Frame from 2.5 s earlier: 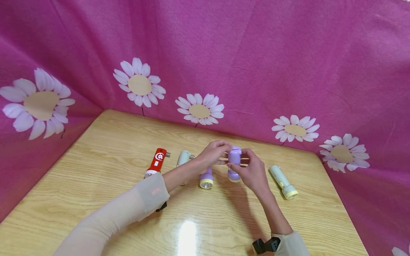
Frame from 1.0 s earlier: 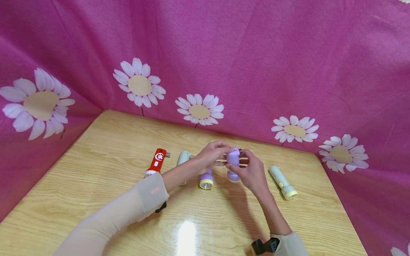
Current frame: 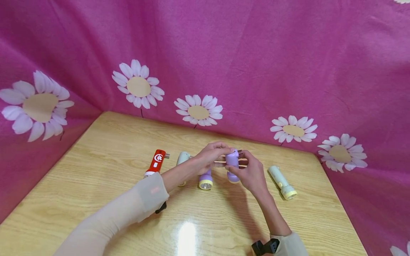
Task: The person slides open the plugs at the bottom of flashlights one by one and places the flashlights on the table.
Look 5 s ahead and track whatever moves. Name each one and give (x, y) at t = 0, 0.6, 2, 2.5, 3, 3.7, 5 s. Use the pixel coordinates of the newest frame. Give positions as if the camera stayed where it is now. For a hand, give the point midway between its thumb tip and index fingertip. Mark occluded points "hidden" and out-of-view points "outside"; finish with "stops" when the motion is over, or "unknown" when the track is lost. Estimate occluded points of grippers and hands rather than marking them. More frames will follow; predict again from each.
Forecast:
left hand: (234, 150) (235, 150) (237, 154) (237, 156) (236, 159) (236, 161) (235, 165)

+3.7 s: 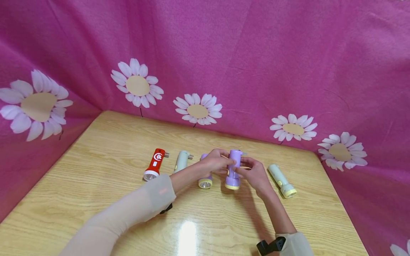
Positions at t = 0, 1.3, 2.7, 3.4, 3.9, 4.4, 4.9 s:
left hand: (236, 159) (235, 164) (233, 168) (231, 167) (232, 167) (232, 167) (228, 167)

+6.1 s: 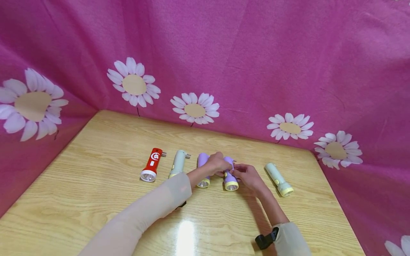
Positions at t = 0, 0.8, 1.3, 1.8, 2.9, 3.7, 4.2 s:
left hand: (229, 165) (229, 165) (229, 165) (229, 165) (229, 166) (227, 163) (226, 156)
right hand: (232, 167) (247, 161) (264, 159) (274, 162) (274, 171) (273, 170) (269, 168)

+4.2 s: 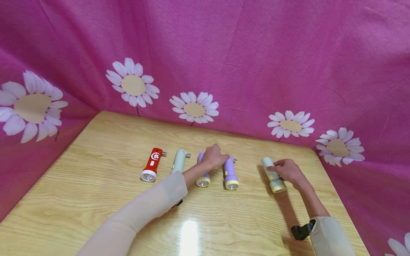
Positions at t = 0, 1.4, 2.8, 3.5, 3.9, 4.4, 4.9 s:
pale green flashlight: (273, 175) (262, 167) (257, 167) (256, 167) (255, 166) stops
left hand: (226, 155) (246, 151) (254, 154) (254, 154) (255, 153) (253, 146) (253, 147)
right hand: (269, 166) (260, 158) (255, 158) stops

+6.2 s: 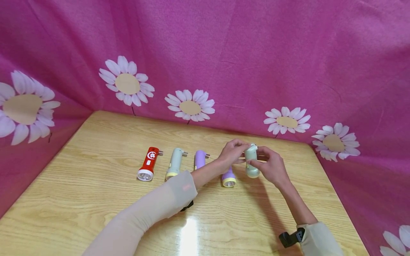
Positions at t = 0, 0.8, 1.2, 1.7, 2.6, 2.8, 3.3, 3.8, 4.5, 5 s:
pale green flashlight: (252, 161) (251, 162) (251, 163) (252, 164) (253, 165) (254, 165) (254, 166) (254, 169) stops
left hand: (250, 145) (250, 145) (250, 146) (252, 152) (253, 153) (254, 155) (253, 156) (255, 160) (255, 163) (254, 166)
right hand: (251, 155) (250, 156) (249, 156) (251, 156) (254, 157) (255, 157) (254, 157) (255, 160) (255, 164) (255, 164)

